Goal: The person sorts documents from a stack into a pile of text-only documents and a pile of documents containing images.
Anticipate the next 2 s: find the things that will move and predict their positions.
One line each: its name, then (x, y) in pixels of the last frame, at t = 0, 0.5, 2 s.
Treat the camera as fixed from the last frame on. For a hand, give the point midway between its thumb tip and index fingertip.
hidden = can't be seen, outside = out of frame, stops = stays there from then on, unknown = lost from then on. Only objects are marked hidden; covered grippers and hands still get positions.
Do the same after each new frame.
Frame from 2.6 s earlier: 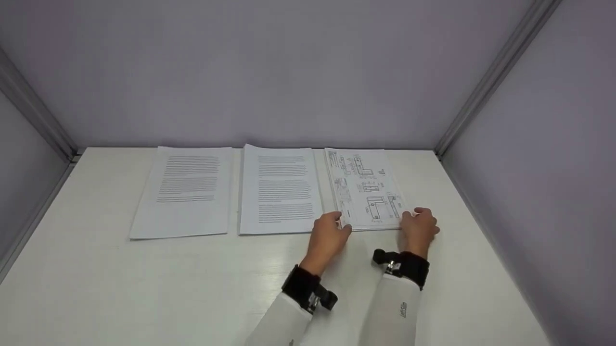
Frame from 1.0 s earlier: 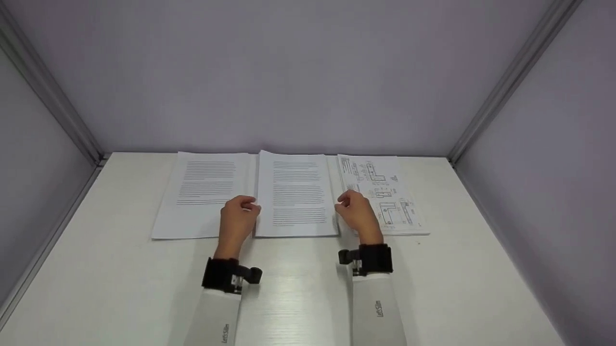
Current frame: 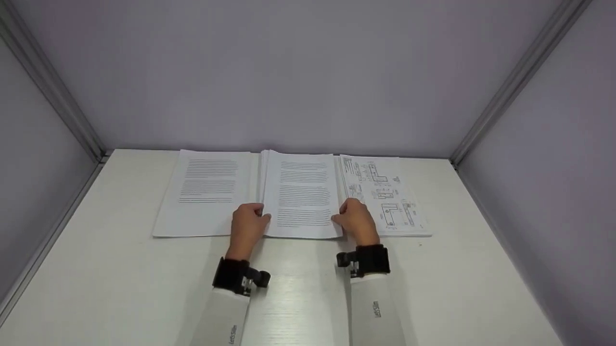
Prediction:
text-only sheet: (302, 194) (307, 194) (301, 178)

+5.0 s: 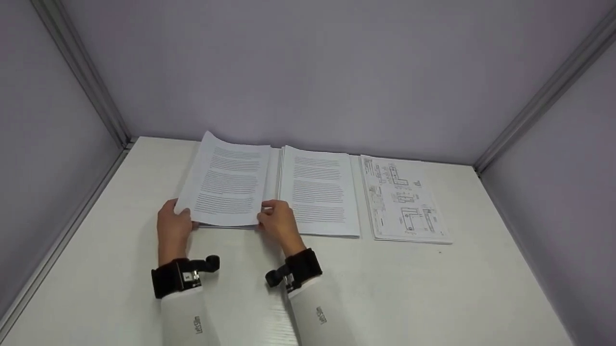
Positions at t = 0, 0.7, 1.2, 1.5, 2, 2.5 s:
left hand: (186, 203) (178, 214) stops

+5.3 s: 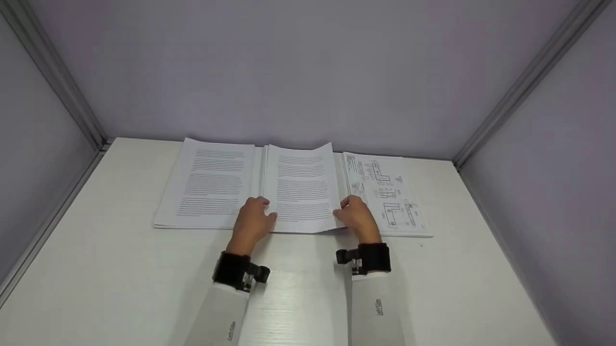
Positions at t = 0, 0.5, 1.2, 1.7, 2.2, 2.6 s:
text-only sheet: (303, 189) (310, 192) (310, 191) (307, 180) (300, 174) (296, 177)
left hand: (273, 207) (272, 203) (276, 207) (269, 202) (267, 197) (258, 196)

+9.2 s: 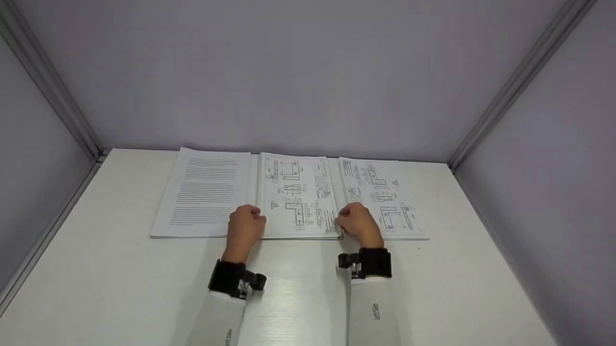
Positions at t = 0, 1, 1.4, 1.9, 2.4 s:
left hand: (264, 212) (263, 214) (266, 215) (272, 214) (276, 213)

